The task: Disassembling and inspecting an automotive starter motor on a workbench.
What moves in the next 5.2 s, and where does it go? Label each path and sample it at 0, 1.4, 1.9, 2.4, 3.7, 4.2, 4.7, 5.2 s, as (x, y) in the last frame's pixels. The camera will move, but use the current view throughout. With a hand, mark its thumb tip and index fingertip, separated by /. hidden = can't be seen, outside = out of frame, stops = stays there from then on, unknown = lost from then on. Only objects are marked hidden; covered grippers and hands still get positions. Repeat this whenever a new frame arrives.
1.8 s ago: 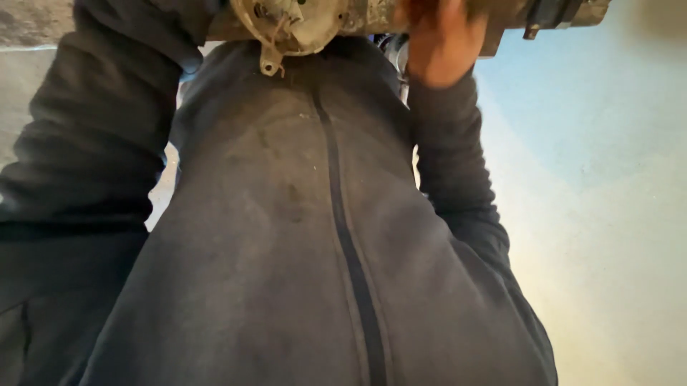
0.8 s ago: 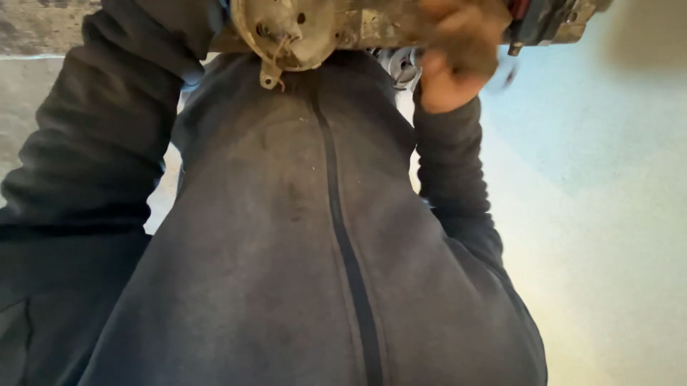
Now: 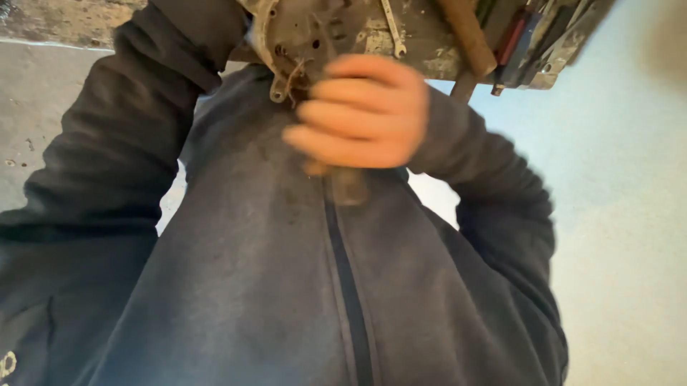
starter motor: (295, 41) hidden (280, 61) (287, 59) (300, 47) (306, 41) (305, 49) (305, 30)
adjustable wrench: (338, 107) outside (405, 37) outside outside stops
right hand: (300, 159)/(295, 120) (298, 111)/(286, 95) (374, 84)/(346, 58) outside (334, 39)/(350, 27) (362, 12)/(350, 1) (314, 36)/(325, 12) (306, 88)/(330, 58)

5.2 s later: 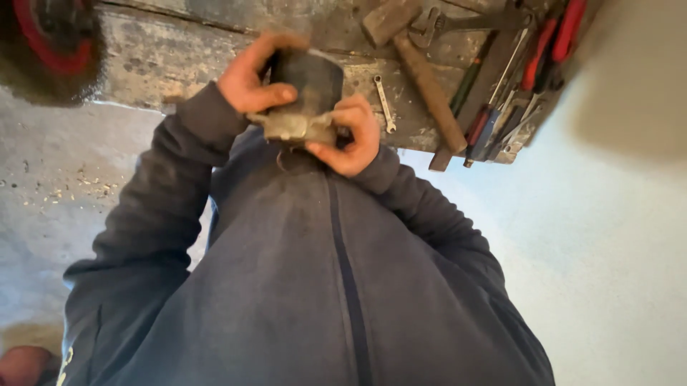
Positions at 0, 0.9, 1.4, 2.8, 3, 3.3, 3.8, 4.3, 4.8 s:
starter motor: (303, 99) (308, 123) (309, 119) (282, 122) (282, 122) (282, 122) hidden hidden hidden
long thin through bolt: hidden (316, 61) (310, 44) (377, 132) (367, 110) (337, 132) (317, 143) stops
left hand: (295, 94)/(301, 42) (308, 144)/(288, 61) (298, 141)/(287, 59) unknown
right hand: (312, 142)/(331, 116) (327, 27)/(324, 23) (335, 26)/(330, 29) (395, 126)/(407, 131) (388, 139)/(399, 148) (356, 172)/(369, 184) (319, 171)/(335, 183) (311, 173)/(332, 184) (309, 169)/(330, 180)

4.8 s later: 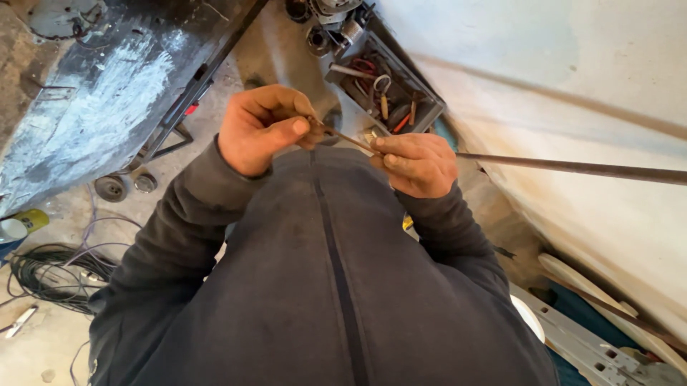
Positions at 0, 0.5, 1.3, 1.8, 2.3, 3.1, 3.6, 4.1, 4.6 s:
left hand: (300, 121)/(309, 109) (313, 125)/(313, 109) (365, 65)/(347, 31) (329, 112)/(317, 98) (319, 100)/(310, 86) (393, 28)/(379, 20) outside (464, 9)/outside (422, 52)/(363, 3)
right hand: (368, 157)/(388, 155) (361, 148)/(373, 134) (395, 85)/(391, 102) outside/(406, 3) (411, 55)/(405, 50) outside outside (425, 48)/(414, 30) (426, 55)/(430, 40)

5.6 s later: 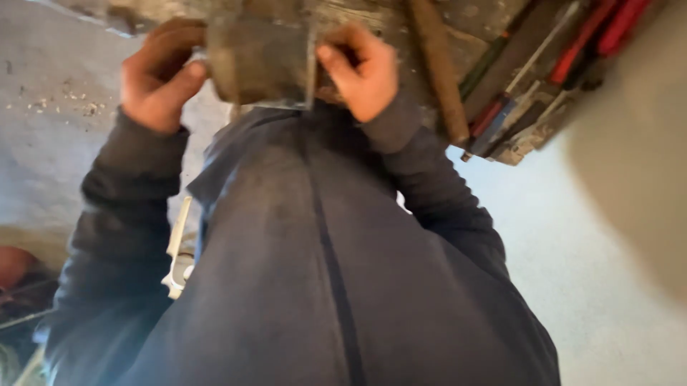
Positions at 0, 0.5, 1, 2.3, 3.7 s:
starter motor: (261, 61) (324, 61) (312, 55) (291, 46) (266, 106)
left hand: (200, 69)/(199, 32) (228, 35)/(226, 15) (240, 88)/outside (263, 90)/outside (380, 30)/(386, 29)
right hand: (326, 55)/(327, 48) (358, 40)/(357, 47) (341, 49)/(353, 30) outside (488, 80)/(582, 34)

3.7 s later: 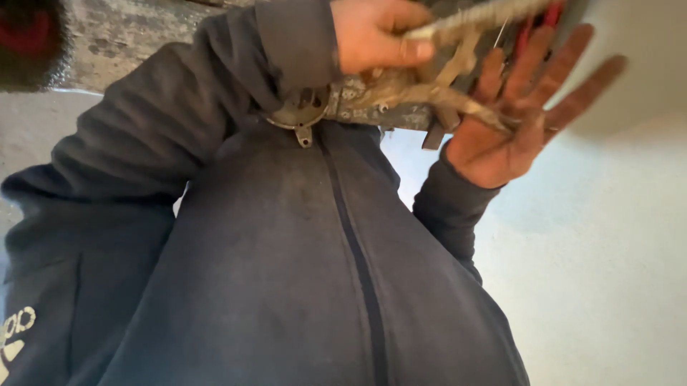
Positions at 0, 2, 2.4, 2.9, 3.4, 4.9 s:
locking pliers: (451, 64) (391, 109) (397, 102) (394, 112) (384, 115) (425, 106)
left hand: (431, 64)/(425, 61) (383, 92)/(398, 83) (385, 90)/(402, 76) (376, 96)/(396, 88) (374, 97)/(386, 95) (349, 84)/(344, 83)
right hand: (535, 102)/(605, 58) (484, 121)/(485, 76) (480, 119)/(490, 68) (447, 132)/(470, 84) (416, 160)/(463, 104) (528, 87)/(501, 82)

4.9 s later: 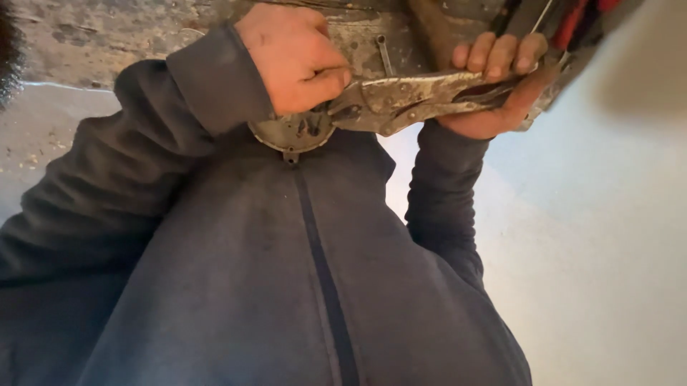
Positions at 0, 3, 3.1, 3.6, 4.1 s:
starter motor: (292, 120) (285, 93) (274, 79) (283, 90) (283, 94)
adjustable wrench: hidden (435, 3) (444, 8) (359, 89) (351, 84)
left hand: (342, 77)/(335, 75) (299, 113)/(301, 77) (286, 104)/(284, 87) (266, 95)/(290, 43) (271, 89)/(283, 43)
right hand: (553, 73)/(521, 68) (444, 15)/outside (441, 36)/(449, 4) (352, 104)/(354, 58) (349, 101)/(348, 62)

